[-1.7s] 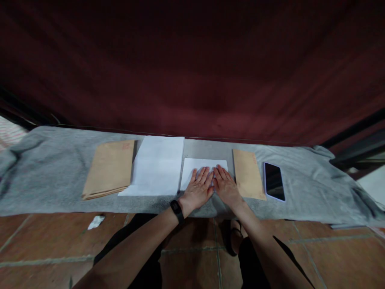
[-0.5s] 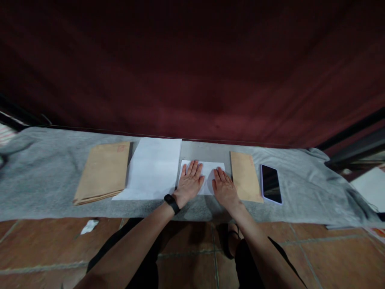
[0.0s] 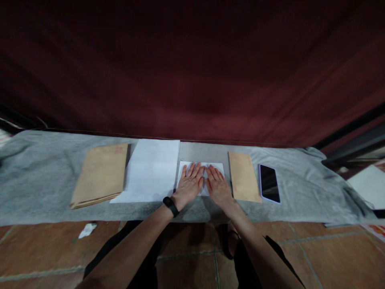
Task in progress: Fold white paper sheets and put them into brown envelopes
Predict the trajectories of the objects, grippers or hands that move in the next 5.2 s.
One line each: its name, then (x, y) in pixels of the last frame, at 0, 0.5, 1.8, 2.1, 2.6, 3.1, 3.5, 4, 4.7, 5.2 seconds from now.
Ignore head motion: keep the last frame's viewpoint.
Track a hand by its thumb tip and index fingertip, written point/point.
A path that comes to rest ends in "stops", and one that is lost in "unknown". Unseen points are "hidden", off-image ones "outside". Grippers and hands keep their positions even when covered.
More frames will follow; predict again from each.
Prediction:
folded white paper sheet: (201, 178) (201, 178) (201, 178) (200, 177) (199, 177) (200, 177) (200, 178) (201, 178) (211, 155) (201, 157)
left hand: (202, 179)/(203, 168) (200, 179)/(201, 168) (199, 179)/(201, 168) (196, 175)/(193, 163) (203, 183)/(206, 172) (198, 178)/(195, 166) (196, 178)/(195, 166) (196, 177)/(191, 165) (192, 164)/(183, 151) (197, 169)/(197, 167)
right hand: (208, 181)/(207, 170) (210, 181)/(213, 170) (202, 180)/(204, 169) (207, 175)/(213, 164) (209, 175)/(214, 164) (212, 174)/(217, 164) (203, 178)/(205, 167) (218, 176)/(223, 168) (226, 167)/(225, 164) (219, 170)/(218, 167)

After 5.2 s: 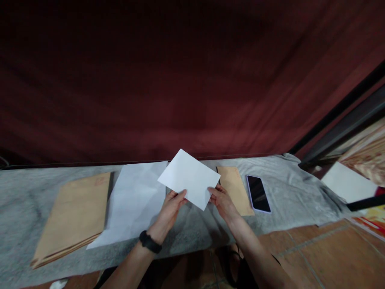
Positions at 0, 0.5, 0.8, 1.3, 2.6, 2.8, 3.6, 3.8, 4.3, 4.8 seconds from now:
folded white paper sheet: (191, 178) (191, 181) (199, 195) (198, 200) (196, 196) (197, 194) (195, 202) (194, 202) (194, 199) (195, 199)
left hand: (188, 191)/(187, 189) (182, 188)/(183, 186) (182, 198)/(189, 192) (181, 198)/(188, 192) (185, 195)/(185, 191) (186, 196)/(187, 193) (179, 215)/(192, 205) (183, 222)/(192, 213) (186, 210)/(186, 213) (186, 204)/(186, 206)
right hand: (209, 189)/(209, 186) (214, 184)/(214, 180) (212, 190)/(211, 178) (211, 190)/(208, 185) (213, 188)/(210, 182) (211, 192)/(210, 186) (213, 214)/(201, 207) (211, 219)/(202, 211) (210, 208)/(212, 215) (210, 202)/(210, 209)

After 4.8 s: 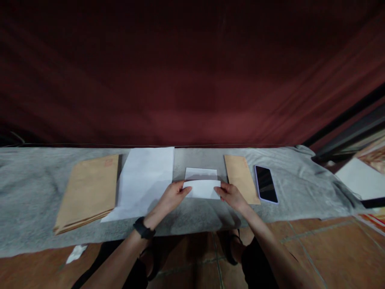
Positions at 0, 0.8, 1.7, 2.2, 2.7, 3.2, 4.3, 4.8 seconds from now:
folded white paper sheet: (202, 185) (201, 182) (202, 181) (207, 194) (207, 188) (208, 186) (203, 189) (203, 190)
left hand: (192, 189)/(192, 191) (190, 182)/(189, 175) (189, 181)/(186, 167) (189, 203)/(195, 201) (194, 199)/(194, 201) (197, 186)/(195, 185) (189, 182)/(187, 176) (190, 184)/(189, 181)
right hand: (216, 188)/(216, 195) (214, 184)/(217, 187) (214, 175)/(213, 182) (202, 190)/(196, 187) (205, 182)/(201, 176) (222, 193)/(218, 192) (217, 184)/(219, 179) (201, 196)/(202, 182)

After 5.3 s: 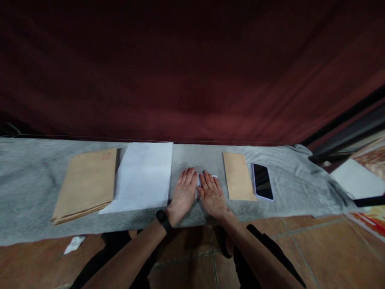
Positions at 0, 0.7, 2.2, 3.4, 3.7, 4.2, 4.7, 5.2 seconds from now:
left hand: (193, 185)/(197, 175) (194, 188)/(195, 174) (193, 198)/(193, 182) (185, 177)/(183, 174) (184, 179)/(184, 171) (184, 181)/(186, 172) (195, 192)/(191, 177) (195, 194)/(198, 181)
right hand: (201, 189)/(200, 176) (199, 193)/(199, 178) (206, 189)/(212, 176) (218, 182)/(215, 187) (216, 183)/(215, 176) (196, 193)/(198, 180) (205, 190)/(209, 178) (202, 192)/(203, 179)

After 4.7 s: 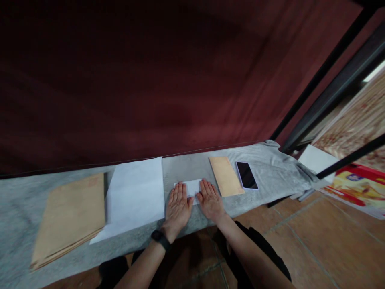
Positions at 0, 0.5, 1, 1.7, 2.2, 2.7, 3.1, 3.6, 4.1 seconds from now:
left hand: (190, 198)/(184, 185) (190, 200)/(191, 187) (194, 202)/(192, 188) (201, 221)/(199, 202) (203, 228)/(200, 209) (202, 225)/(199, 205) (194, 214)/(188, 197) (198, 199)/(197, 187) (193, 194)/(188, 182)
right hand: (199, 194)/(200, 182) (196, 196)/(195, 184) (199, 194)/(200, 182) (184, 205)/(178, 198) (179, 194)/(175, 189) (189, 196)/(188, 185) (198, 195)/(200, 182) (201, 194)/(202, 183) (202, 194)/(204, 182)

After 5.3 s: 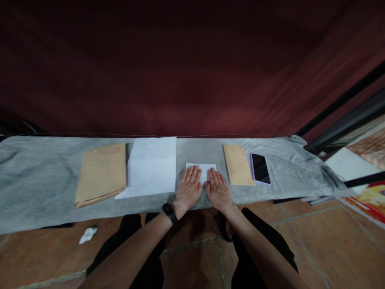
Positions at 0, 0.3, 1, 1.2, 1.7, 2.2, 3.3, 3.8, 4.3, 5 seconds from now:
left hand: (199, 184)/(201, 171) (205, 192)/(208, 179) (204, 192)/(203, 177) (201, 189)/(201, 175) (199, 187)/(195, 172) (195, 185)/(192, 172) (196, 183)/(193, 170) (195, 172)/(195, 164) (194, 164)/(196, 165) (188, 182)/(197, 177)
right hand: (208, 183)/(209, 172) (209, 183)/(209, 172) (201, 184)/(201, 172) (202, 182)/(203, 170) (206, 180)/(211, 168) (208, 179)/(214, 168) (207, 178)/(211, 167) (211, 172)/(210, 163) (214, 164)/(210, 163) (212, 178)/(205, 175)

